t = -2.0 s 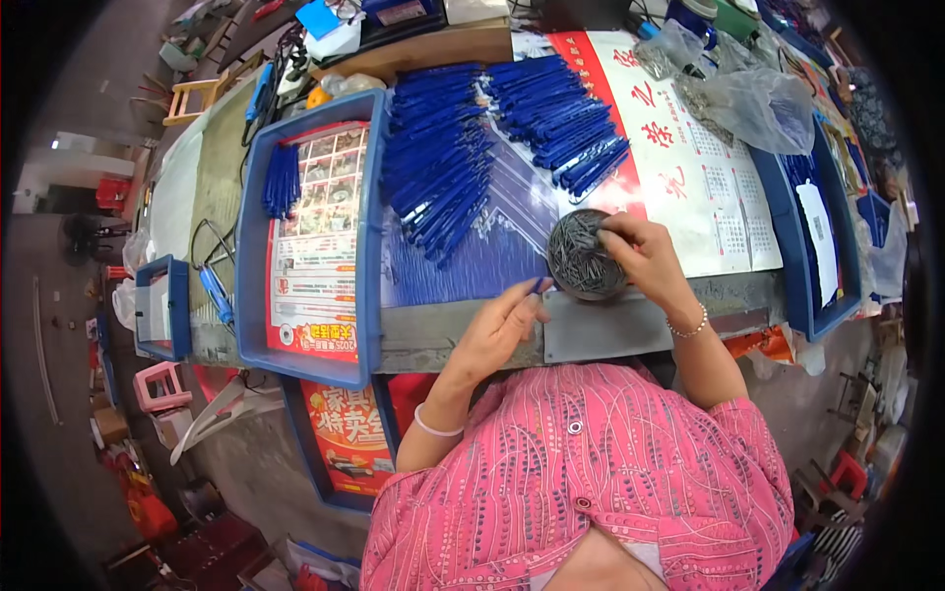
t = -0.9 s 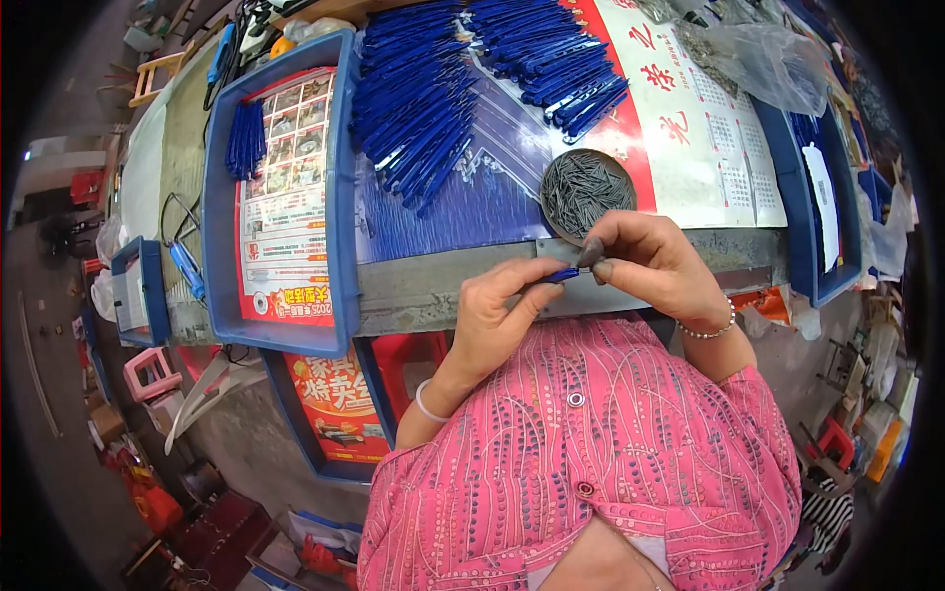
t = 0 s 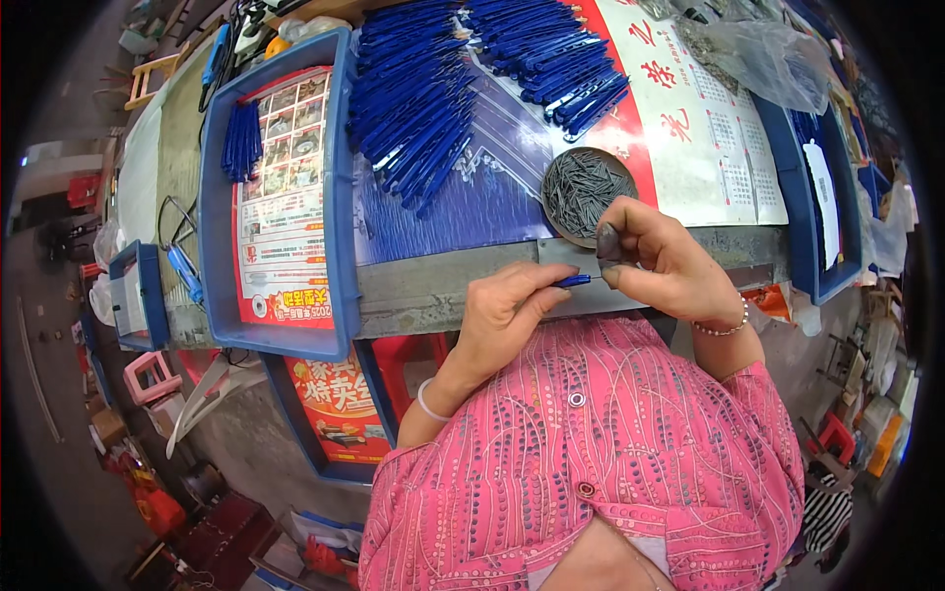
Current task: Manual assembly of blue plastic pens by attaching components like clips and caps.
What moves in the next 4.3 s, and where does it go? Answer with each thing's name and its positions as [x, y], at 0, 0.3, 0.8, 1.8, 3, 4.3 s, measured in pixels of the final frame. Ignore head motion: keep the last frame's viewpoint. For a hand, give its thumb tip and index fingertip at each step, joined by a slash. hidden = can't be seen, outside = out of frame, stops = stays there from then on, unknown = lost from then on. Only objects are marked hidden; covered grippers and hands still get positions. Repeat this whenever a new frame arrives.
blue plastic pen piece: [573, 281] [571, 281] [527, 211] hidden hidden hidden
bunch of blue plastic pen pieces: [250, 136] [250, 136] [250, 136] [250, 136] [252, 116] [250, 112]
left hand: [560, 291]/[571, 269] [559, 292]/[569, 269] [515, 219]/[528, 192] [391, 113]/[387, 97] [270, 119]/[250, 126] [247, 125]/[247, 128]
right hand: [612, 281]/[605, 249] [610, 280]/[600, 251] [613, 223]/[603, 205] [654, 233]/[655, 229] [660, 255]/[661, 241] [655, 255]/[656, 242]

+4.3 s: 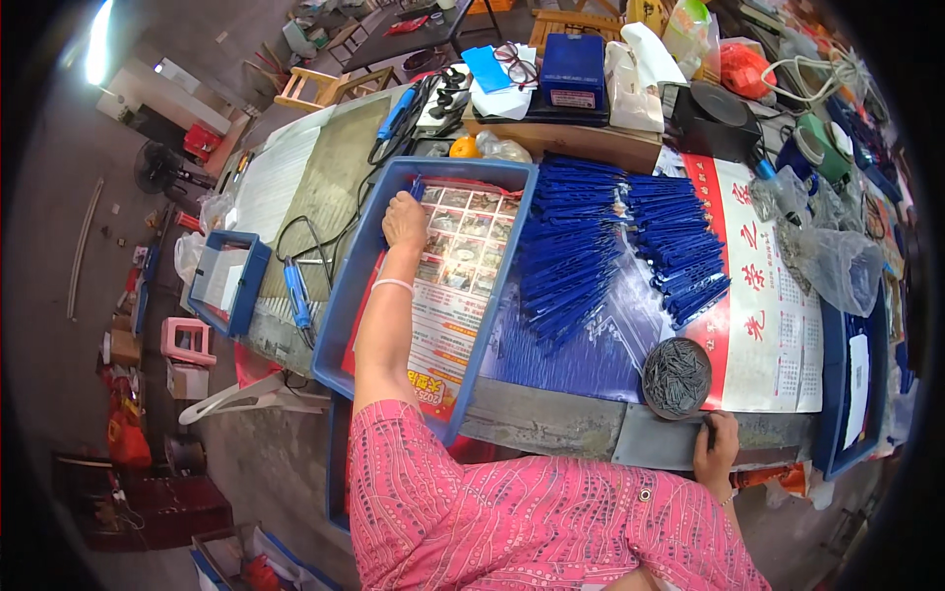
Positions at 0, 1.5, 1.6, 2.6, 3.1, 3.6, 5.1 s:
bunch of blue plastic pen pieces: [415, 192] [645, 426] [644, 430] [588, 405] [592, 401] [621, 435] [620, 455]
blue plastic pen piece: hidden hidden hidden hidden [610, 377] [641, 414] [640, 436]
small metal pin: hidden hidden hidden hidden [688, 374] [680, 405] [668, 437]
left hand: [407, 201]/[404, 203] [666, 415]/[660, 386] [660, 416]/[653, 387] [604, 398]/[602, 386] [607, 398]/[605, 384] [620, 431]/[628, 411] [616, 446]/[628, 431]
right hand: [707, 430]/[711, 419] [652, 372]/[613, 367] [647, 376]/[611, 372] [687, 378]/[689, 364] [694, 376]/[693, 371] [694, 398]/[692, 393] [679, 436]/[670, 407]

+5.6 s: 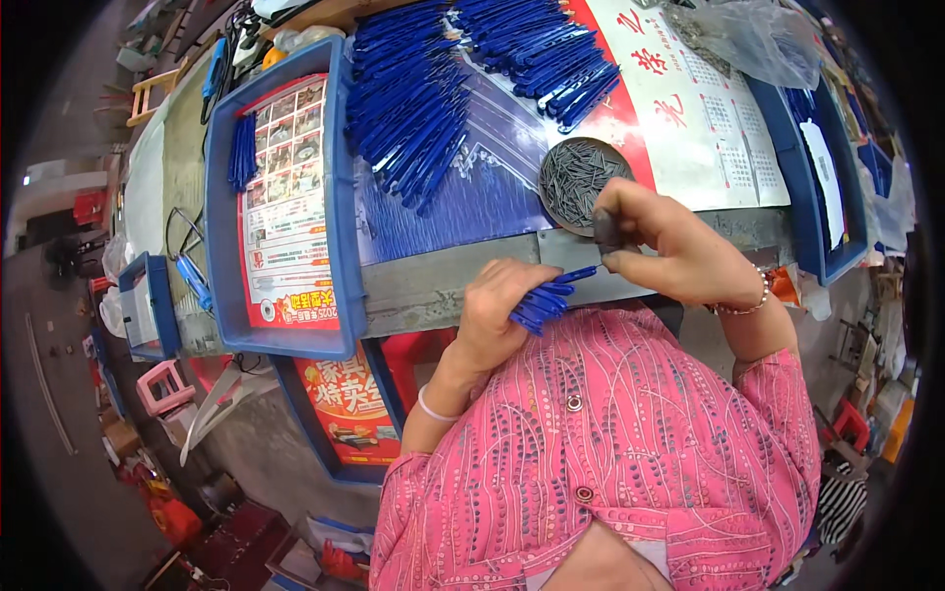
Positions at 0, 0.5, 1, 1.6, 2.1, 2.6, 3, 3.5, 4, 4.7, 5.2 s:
bunch of blue plastic pen pieces: [540, 303] [540, 303] [550, 308] [540, 283] [528, 212] [513, 138] [500, 83] [508, 212] [512, 207] [527, 259] [535, 271]
blue plastic pen piece: [576, 275] [574, 276] [582, 282] [577, 254] hidden hidden hidden hidden hidden hidden hidden
left hand: [547, 298]/[555, 274] [534, 296]/[553, 274] [553, 305]/[559, 279] [545, 281]/[551, 256] [522, 23]/[508, 4] [502, 17]/[507, 6] [528, 91]/[520, 82] [526, 210]/[517, 191] [524, 209]/[512, 194] [551, 264]/[548, 260] [558, 276]/[553, 266]
right hand: [614, 267]/[596, 233] [613, 269]/[602, 235] [602, 267]/[615, 255] [601, 229]/[598, 223] [626, 248]/[631, 235] [617, 260]/[623, 251] [613, 189]/[610, 164] [600, 164]/[597, 159] [613, 180]/[607, 171] [617, 198]/[611, 196] [609, 202]/[607, 202]

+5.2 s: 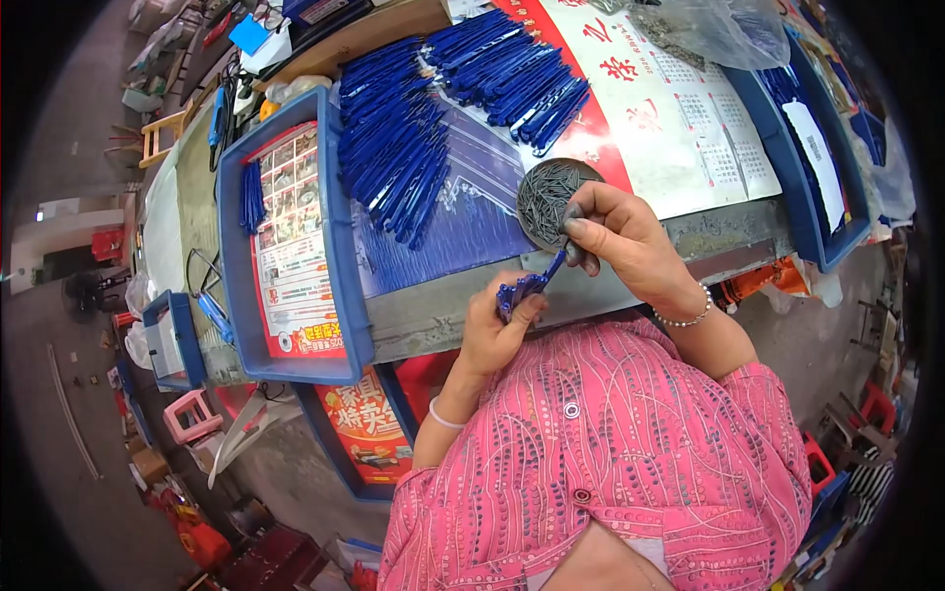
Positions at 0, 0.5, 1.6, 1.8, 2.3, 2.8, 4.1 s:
bunch of blue plastic pen pieces: [518, 293] [541, 286] hidden hidden [473, 59] [477, 242] [505, 272]
left hand: [539, 296]/[536, 286] [554, 297]/[550, 276] [493, 61]/[474, 49] [494, 57]/[483, 45] [483, 61]/[475, 53] [500, 235]/[498, 222] [532, 273]/[534, 256]
right hand: [570, 223]/[570, 222] [586, 238]/[583, 228] [616, 255]/[619, 246] [612, 260]/[616, 251] [613, 249]/[615, 237] [574, 199]/[568, 188] [580, 173]/[579, 181]

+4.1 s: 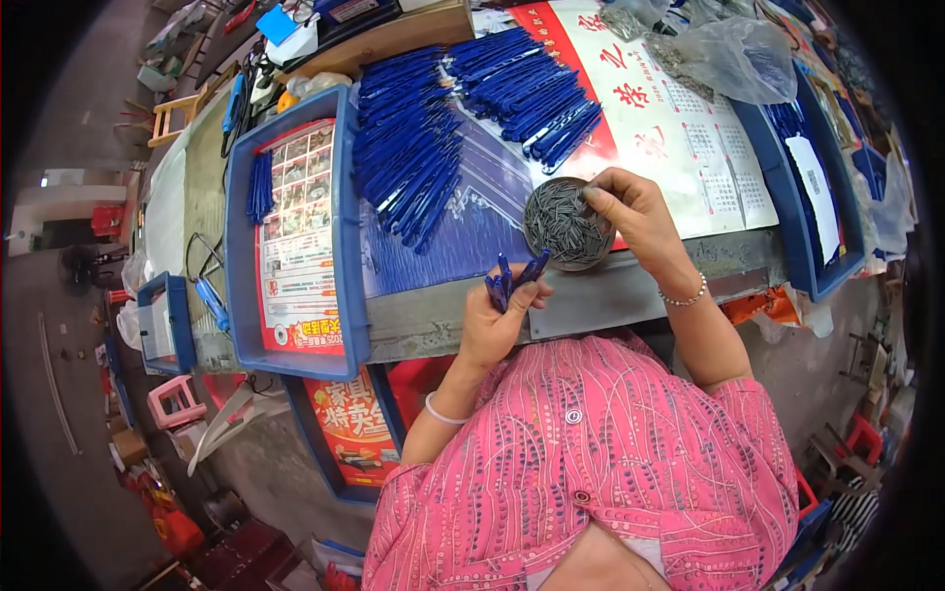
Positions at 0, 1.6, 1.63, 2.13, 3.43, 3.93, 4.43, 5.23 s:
bunch of blue plastic pen pieces: [506, 282] [535, 319] [538, 320] [521, 315] hidden [482, 269] [499, 279] [513, 302]
blue plastic pen piece: [536, 264] [564, 298] [567, 300] [553, 300] hidden hidden hidden hidden
blue plastic pen piece: hidden hidden hidden hidden hidden hidden [517, 260] [534, 284]
small metal pin: [582, 194] [579, 291] [579, 291] hidden hidden hidden hidden hidden
small metal pin: hidden hidden hidden hidden hidden hidden [560, 240] [549, 277]
left hand: [533, 286]/[536, 270] [534, 311]/[538, 295] [535, 312]/[541, 296] [538, 313]/[541, 298] [382, 158]/[382, 134] [498, 260]/[495, 243] [518, 273]/[516, 247] [528, 294]/[530, 270]
right hand: [586, 193]/[585, 201] [591, 292]/[575, 270] [594, 296]/[578, 276] [569, 292]/[582, 282] [590, 223]/[591, 209] [577, 218]/[578, 206] [570, 238]/[568, 225] [568, 281]/[571, 270]

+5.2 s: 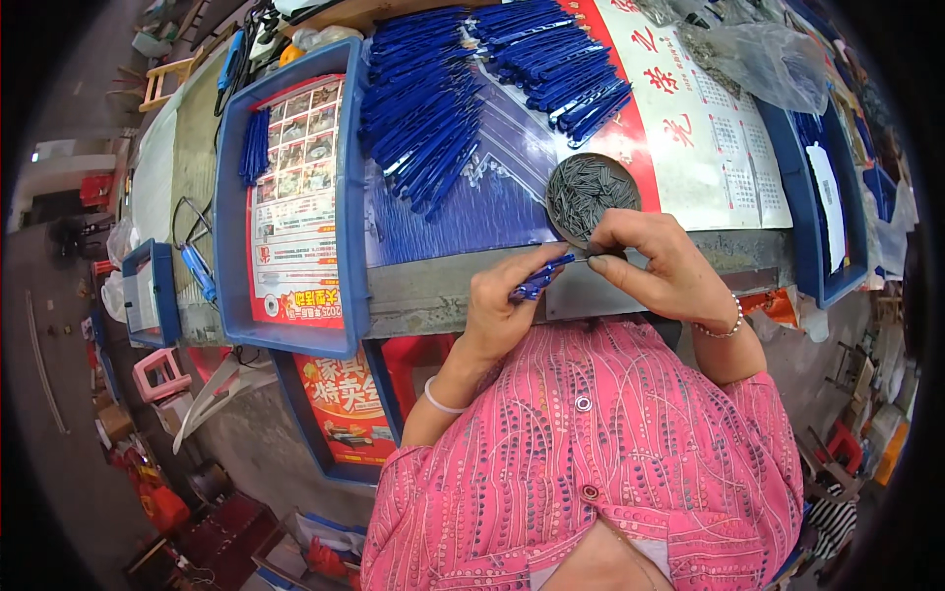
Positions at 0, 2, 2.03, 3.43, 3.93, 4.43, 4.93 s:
bunch of blue plastic pen pieces: [534, 281] [525, 284] [526, 283] [553, 299] [549, 289] [514, 263] [440, 288]
blue plastic pen piece: [558, 263] [563, 272] [564, 272] [592, 298] [575, 291] [548, 253] [439, 23]
left hand: [551, 273]/[555, 247] [551, 286]/[556, 276] [552, 285]/[557, 275] [573, 310]/[581, 297] [574, 302]/[576, 303] [536, 258]/[540, 245] [463, 259]/[474, 244]
right hand: [601, 263]/[606, 251] [610, 190]/[611, 182] [611, 191]/[613, 185] [585, 272]/[594, 261] [593, 289]/[585, 257] [569, 248]/[571, 237] [459, 6]/[462, 6]

